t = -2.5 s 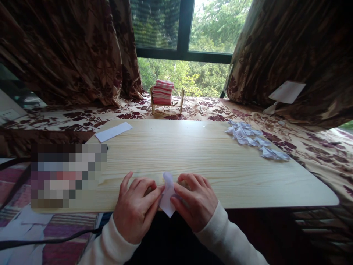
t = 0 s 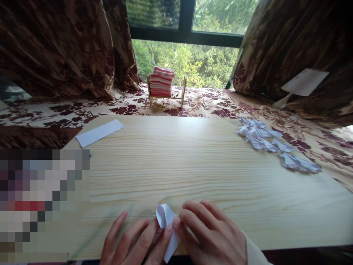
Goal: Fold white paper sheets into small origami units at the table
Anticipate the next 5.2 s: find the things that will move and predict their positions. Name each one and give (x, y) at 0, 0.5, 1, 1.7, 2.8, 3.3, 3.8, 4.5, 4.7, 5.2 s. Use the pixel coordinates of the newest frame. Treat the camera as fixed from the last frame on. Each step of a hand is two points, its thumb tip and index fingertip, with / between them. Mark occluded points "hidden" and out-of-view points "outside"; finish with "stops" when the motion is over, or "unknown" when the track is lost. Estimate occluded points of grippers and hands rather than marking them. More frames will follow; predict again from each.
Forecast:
folded white origami paper: (169, 231) (166, 224) (168, 237) (172, 235) (167, 237) (168, 235) (170, 232) (169, 234) (168, 230) (168, 238)
right hand: (182, 224)/(175, 231) (182, 210)/(173, 215) (165, 214)/(156, 211) (159, 204)/(173, 209) (163, 211)/(172, 214) (165, 216)/(173, 218) (170, 212)/(168, 211) (174, 226)/(172, 220) (173, 226)/(174, 221) (178, 237)/(180, 234)

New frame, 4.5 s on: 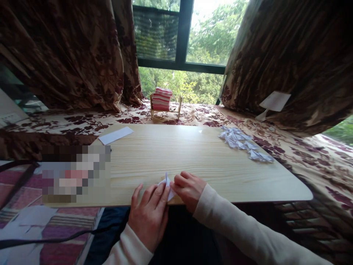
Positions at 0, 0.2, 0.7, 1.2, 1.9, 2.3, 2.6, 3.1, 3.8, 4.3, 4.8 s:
left hand: (168, 202)/(173, 186) (166, 201)/(173, 185) (164, 204)/(172, 186) (163, 204)/(165, 185) (171, 205)/(173, 188) stops
right hand: (171, 187)/(171, 186) (171, 187)/(172, 186) (174, 189)/(175, 191) (176, 195)/(171, 188) (178, 188)/(168, 179) (171, 183)/(166, 179) (172, 182)/(166, 180) (166, 183)/(164, 183) (166, 186)/(161, 181) (168, 186)/(162, 181) (172, 190)/(163, 181)

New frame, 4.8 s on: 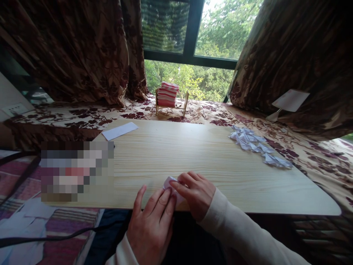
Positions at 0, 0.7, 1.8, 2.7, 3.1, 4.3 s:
left hand: (175, 212)/(181, 196) (180, 207)/(182, 192) (176, 209)/(182, 192) (178, 211)/(182, 193) (174, 215)/(181, 194) (174, 221)/(180, 201)
right hand: (180, 195)/(170, 185) (181, 194)/(174, 189) (180, 188)/(176, 185) (186, 195)/(177, 187) (186, 196)/(177, 189) (182, 196)/(175, 187)

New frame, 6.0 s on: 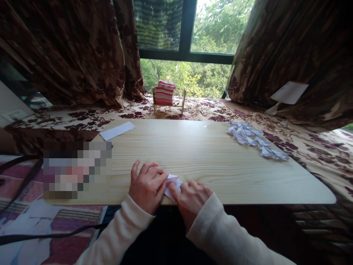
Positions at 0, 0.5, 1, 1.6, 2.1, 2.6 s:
left hand: (166, 179)/(170, 177) (168, 178)/(171, 180) (165, 175)/(169, 176) (168, 174)/(168, 175) (166, 173)/(168, 175) (167, 203)/(174, 192)
right hand: (177, 193)/(171, 186) (177, 193)/(171, 184) (177, 195)/(171, 186) (177, 195)/(172, 186) (176, 193)/(171, 186) (178, 200)/(172, 192)

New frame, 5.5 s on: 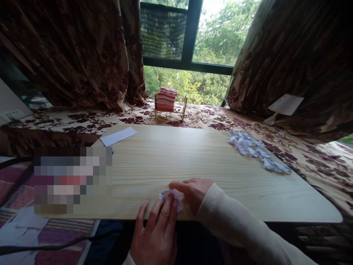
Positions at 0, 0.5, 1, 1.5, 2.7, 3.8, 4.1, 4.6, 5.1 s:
folded white origami paper: (172, 199) (172, 200) (172, 201) (177, 202) (177, 204) (177, 204) (177, 204) (180, 203) (181, 205)
left hand: (178, 224)/(179, 202) (178, 226)/(179, 202) (182, 227)/(180, 203) (189, 230)/(184, 205) (167, 208)/(171, 201) (164, 203)/(174, 201) (169, 206)/(177, 197) (178, 213)/(182, 198) (179, 215)/(183, 199)
right hand: (177, 202)/(173, 196) (183, 206)/(169, 190) (183, 208)/(169, 191) (186, 211)/(173, 193) (182, 204)/(174, 192) (190, 211)/(177, 195) (188, 211)/(176, 195) (194, 213)/(182, 198) (191, 202)/(185, 195)

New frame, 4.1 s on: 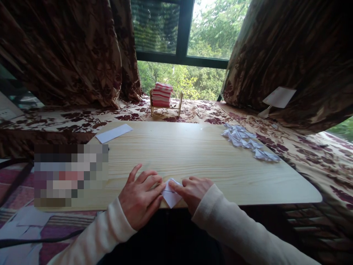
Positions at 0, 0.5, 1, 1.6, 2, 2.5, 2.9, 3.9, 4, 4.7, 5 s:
folded white origami paper: (172, 193) (175, 192) (175, 193) (173, 195) (174, 197) (174, 196) (174, 196) (174, 194) (176, 193) (174, 185) (169, 167)
left hand: (164, 195)/(172, 187) (173, 201)/(176, 187) (174, 202)/(177, 188) (174, 203)/(178, 188) (172, 194)/(175, 184) (174, 197)/(174, 185) (169, 194)/(172, 181) (159, 195)/(165, 184) (166, 187)/(168, 175) (173, 182)/(172, 182) (172, 165)/(170, 166)
right hand: (183, 199)/(172, 186) (188, 201)/(177, 188) (185, 191)/(180, 186) (186, 194)/(176, 183) (187, 200)/(173, 183) (190, 200)/(179, 191) (193, 201)/(181, 190) (193, 198)/(175, 178) (198, 190)/(181, 172) (181, 197)/(180, 177) (174, 164)/(177, 172)

